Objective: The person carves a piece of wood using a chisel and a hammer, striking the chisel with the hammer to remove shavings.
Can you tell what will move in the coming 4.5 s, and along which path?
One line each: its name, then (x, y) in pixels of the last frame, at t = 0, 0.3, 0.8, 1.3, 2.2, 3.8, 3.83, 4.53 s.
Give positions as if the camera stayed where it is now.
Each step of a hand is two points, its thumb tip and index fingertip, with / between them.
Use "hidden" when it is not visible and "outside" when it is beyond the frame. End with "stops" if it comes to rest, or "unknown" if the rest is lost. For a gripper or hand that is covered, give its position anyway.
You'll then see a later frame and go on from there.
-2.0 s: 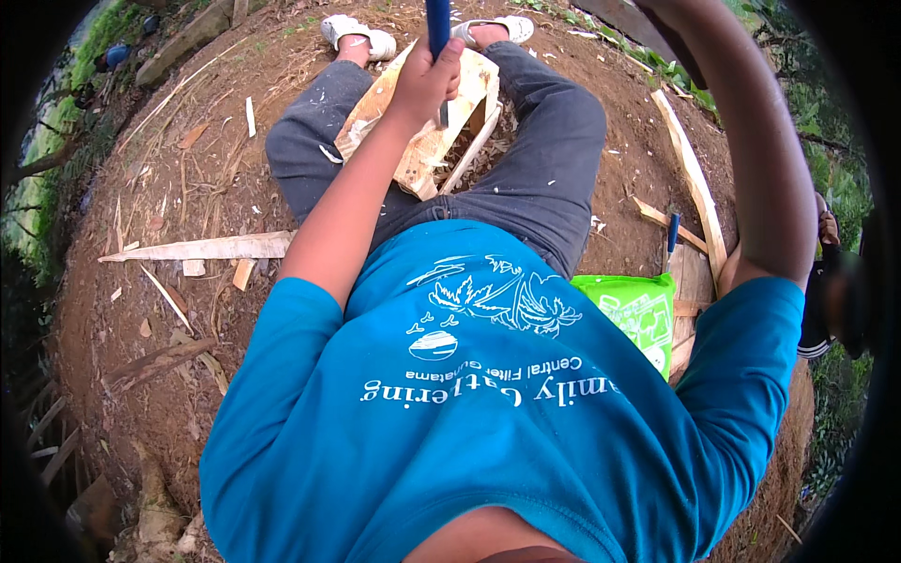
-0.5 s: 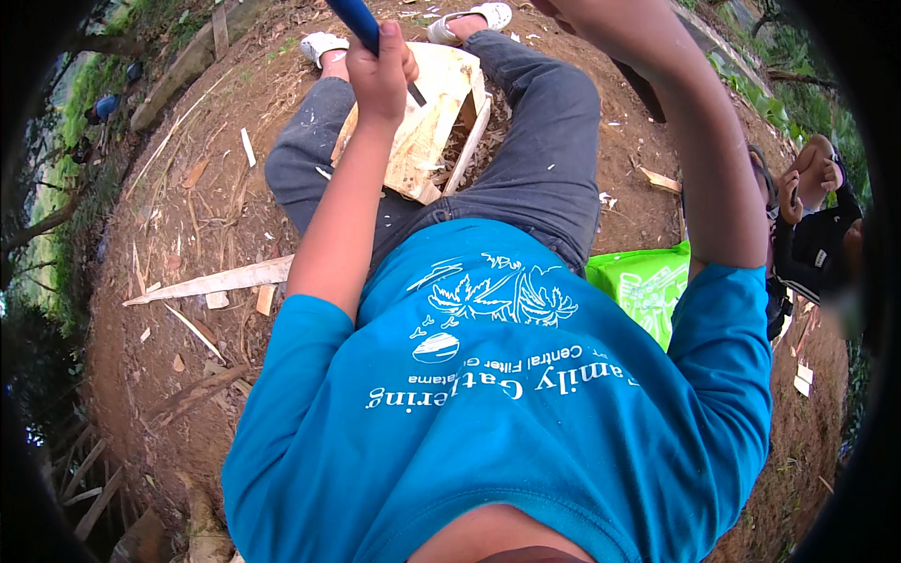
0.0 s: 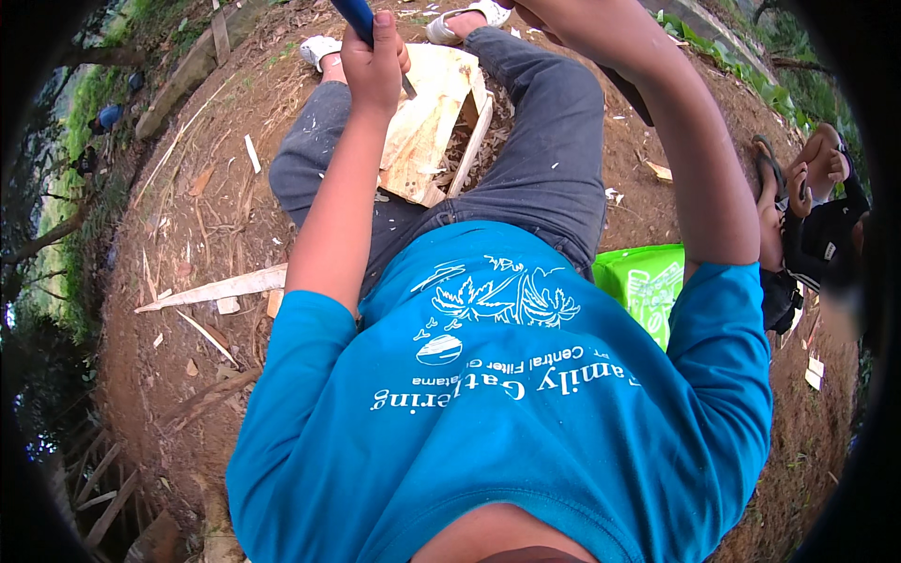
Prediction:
blue-handled chisel: (369, 31) (371, 33) (379, 33) (391, 38) (364, 32) (371, 20) (374, 23) (386, 32)
hammer with wooden handle: (626, 87) (631, 82) outside (640, 73) (638, 73) (582, 71) (580, 68) (465, 29)
left hand: (384, 12)/(382, 38) (388, 17)/(387, 38) (398, 21)/(393, 37) (413, 26)/(405, 48) (386, 19)/(385, 33) (375, 27)/outside (375, 28)/outside (372, 22)/(421, 28)
right hand: outside outside outside outside outside outside outside (377, 4)/outside

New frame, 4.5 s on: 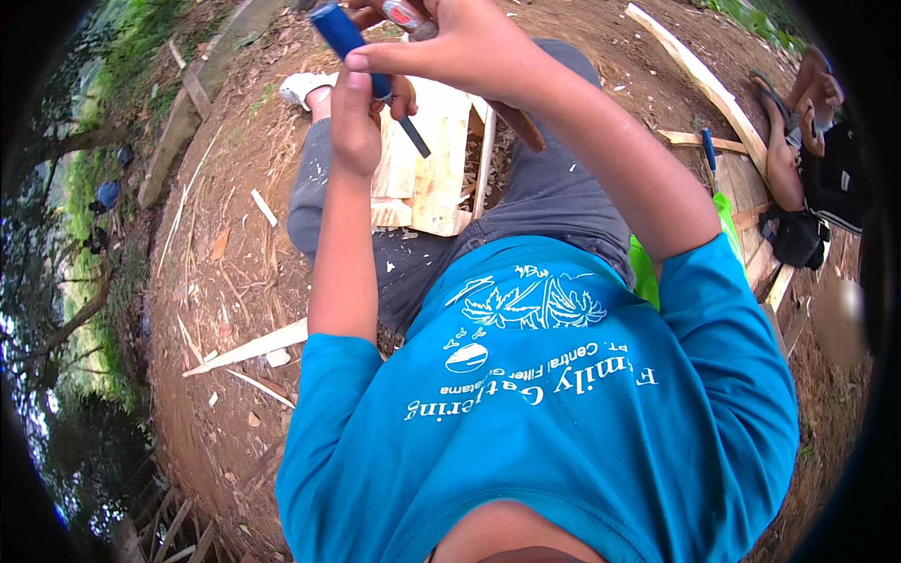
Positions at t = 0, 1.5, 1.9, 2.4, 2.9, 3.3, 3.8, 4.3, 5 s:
blue-handled chisel: (372, 79) (452, 105) (442, 115) (429, 134) (401, 173) (397, 175) (393, 179) (384, 177) (384, 171)
hammer with wooden handle: (458, 59) (532, 149) (512, 145) (503, 175) (455, 188) (447, 184) (431, 180) (415, 185) (402, 173)
small pale piece of wood: (396, 162) (441, 189) (441, 184) (436, 192) (436, 195) (435, 195) stops
left hand: (352, 71)/(406, 60) (452, 163)/(460, 146) (449, 168)/(453, 154) (422, 169)/(424, 144) (435, 197)/(431, 190) (434, 194)/(427, 189) (440, 201)/(434, 192) (433, 189)/(431, 179) (430, 189)/(428, 179)
right hand: (354, 57)/(354, 12) (418, 87)/(422, 22) (400, 86)/(407, 41) (388, 104)/(407, 61) (358, 179)/(334, 113) (361, 193)/(326, 122) (345, 193)/(315, 116) (323, 195)/(294, 132) (331, 198)/(303, 125)

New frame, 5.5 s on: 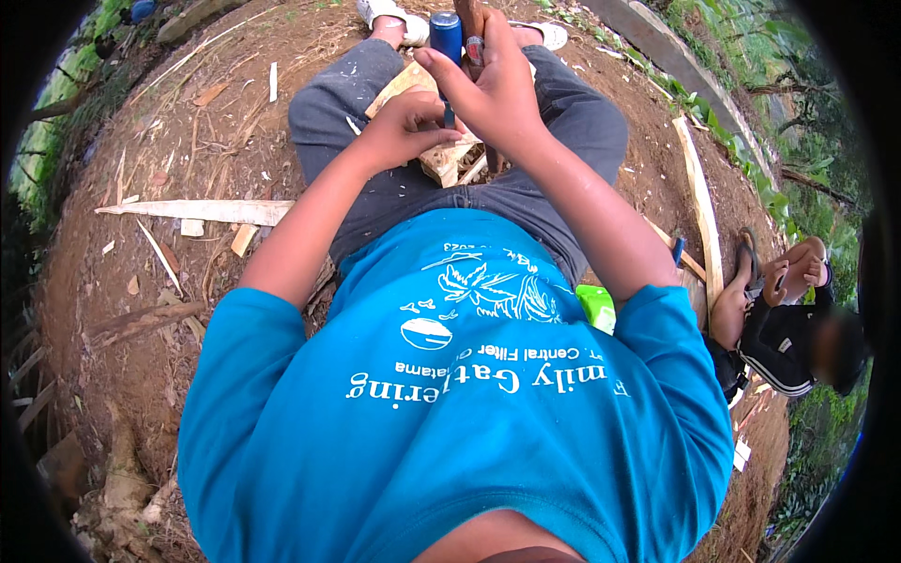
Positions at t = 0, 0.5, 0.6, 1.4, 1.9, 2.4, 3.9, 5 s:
blue-handled chisel: (448, 68) (452, 57) (453, 68) (489, 58) (475, 54) (515, 57) (614, 133) (600, 132)
hammer with wooden handle: (479, 63) (484, 60) (482, 63) (537, 49) (517, 50) (564, 61) (644, 163) (631, 160)
small pale piece of wood: (448, 139) (449, 133) (445, 138) (461, 123) (458, 125) (456, 122) (450, 118) (440, 119)
left hand: (460, 139)/(458, 130) (460, 127)/(455, 119) (462, 139)/(457, 127) (465, 123)/(466, 108) (460, 122)/(457, 113) (449, 100)/(454, 79) (419, 139)/(412, 103) (431, 146)/(419, 107)
right hand: (419, 49)/(447, 13) (426, 45)/(457, 1) (424, 57)/(460, 28) (474, 24)/outside (460, 34)/(486, 3) (521, 13)/outside (666, 113)/(661, 115) (653, 110)/(647, 113)

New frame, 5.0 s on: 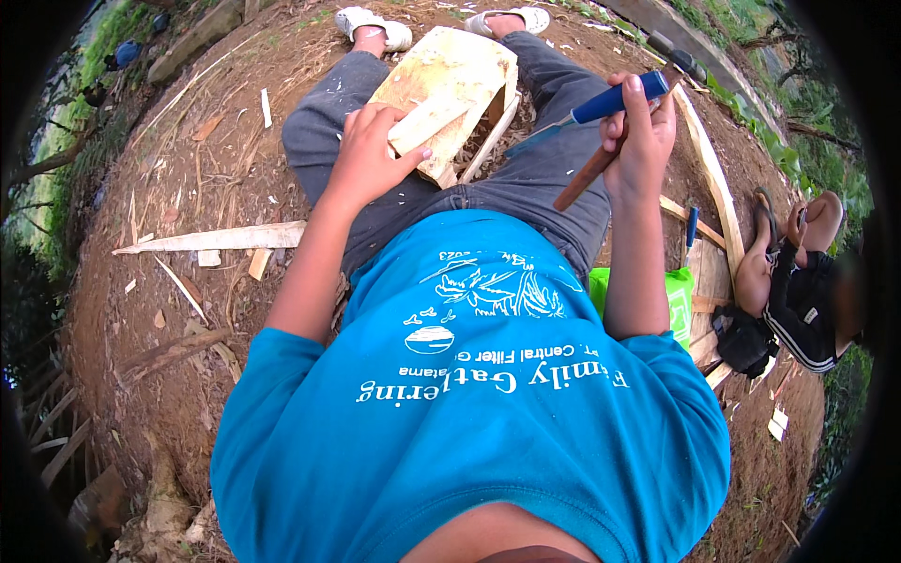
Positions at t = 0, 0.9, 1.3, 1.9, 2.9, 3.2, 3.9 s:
small pale piece of wood: (427, 122) (428, 114) (429, 112) (427, 115) (440, 129) (451, 132) (430, 127)
left hand: (421, 150)/(403, 114) (403, 140)/(398, 134) (403, 136)/(396, 133) (420, 146)/(400, 112) (413, 143)/(433, 96) (430, 143)/(453, 107) (452, 158)/(451, 113)
right hand: (634, 79)/(630, 83) (612, 70)/(609, 74) (619, 73)/(614, 79) (621, 76)/(617, 79) (638, 73)/(632, 76) (642, 69)/(635, 71) (643, 82)/(636, 80)

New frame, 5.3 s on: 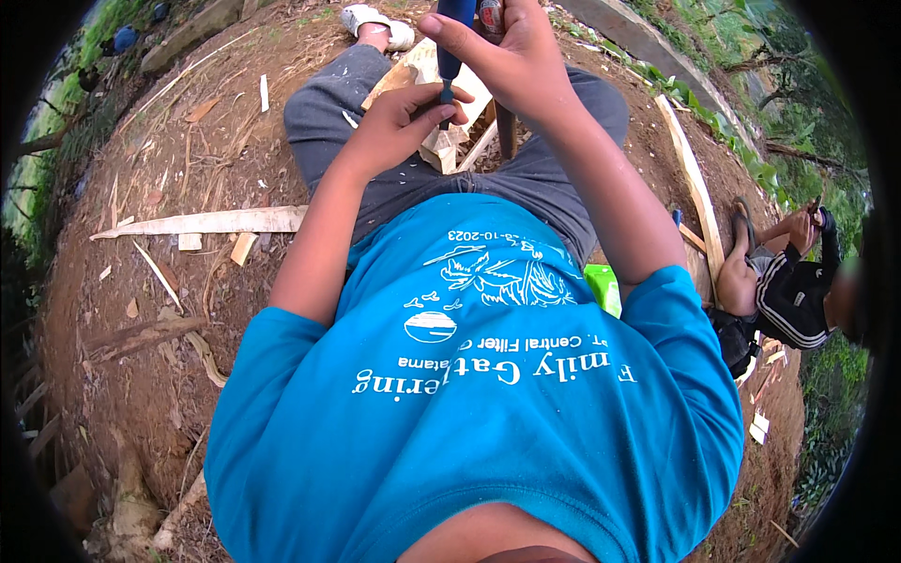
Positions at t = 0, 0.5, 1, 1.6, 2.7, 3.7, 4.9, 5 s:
blue-handled chisel: (449, 59) (441, 64) (427, 44) (485, 40) (622, 116) (624, 126) (606, 111) (604, 105)
hammer with wooden handle: (496, 49) (485, 45) (471, 43) (526, 24) (646, 139) (644, 157) (634, 133) (631, 128)
small pale piece of wood: (438, 138) (438, 138) (443, 136) (442, 119) (441, 101) (437, 112) (455, 100) (458, 99)
left hand: (452, 110)/(467, 102) (454, 111)/(462, 100) (449, 83)/(456, 83) (468, 83)/(457, 34) unknown
right hand: (423, 21)/outside (412, 34)/outside (402, 54)/(433, 8) (471, 3)/outside (664, 93)/(661, 93) (664, 102)/(660, 106) (638, 81)/(636, 78) (634, 75)/(633, 72)

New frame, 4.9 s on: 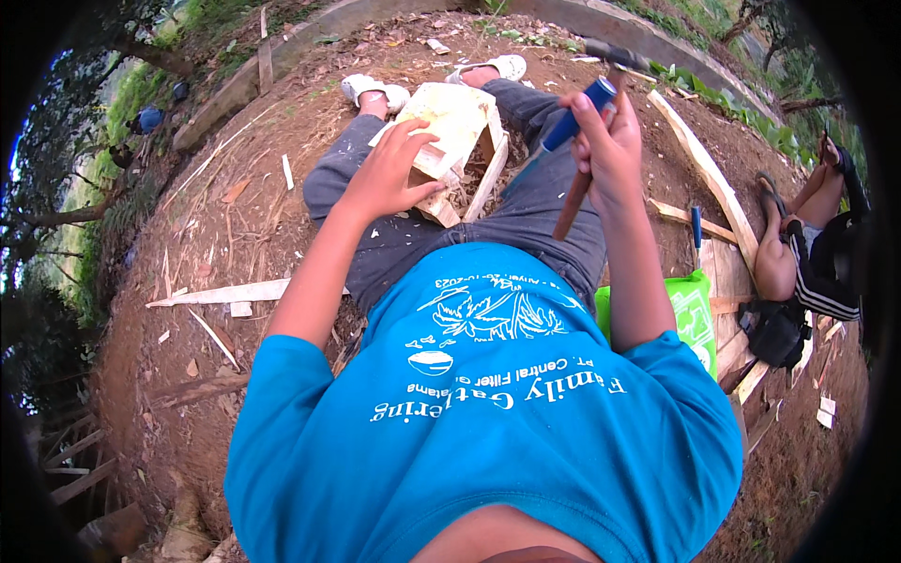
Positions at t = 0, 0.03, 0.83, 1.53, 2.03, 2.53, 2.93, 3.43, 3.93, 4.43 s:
blue-handled chisel: (558, 135) (552, 131) (434, 92) (438, 98) (521, 93) (545, 107) (520, 107) (424, 102) (415, 94) (418, 92)
hammer with wooden handle: (591, 148) (586, 144) (467, 73) (477, 81) (564, 101) (583, 118) (562, 119) (451, 89) (445, 78) (450, 80)
left hand: (439, 178)/(437, 140) (443, 176)/(441, 135) (446, 118)/(454, 123) (435, 123)/(455, 117) (401, 167)/(419, 152) (420, 168)/(444, 136) (426, 191)/(437, 152) (445, 124)/(452, 115) (436, 106)/(441, 122) (440, 108)/(443, 120)
right hand: (576, 94)/(581, 90) (568, 91)/(574, 86) (415, 65)/(421, 37) (414, 68)/(420, 9) (541, 54)/(538, 39) (579, 69)/(573, 67) (548, 70)/(543, 65) (401, 85)/(411, 55) (389, 82)/(403, 52) (399, 77)/(405, 25)

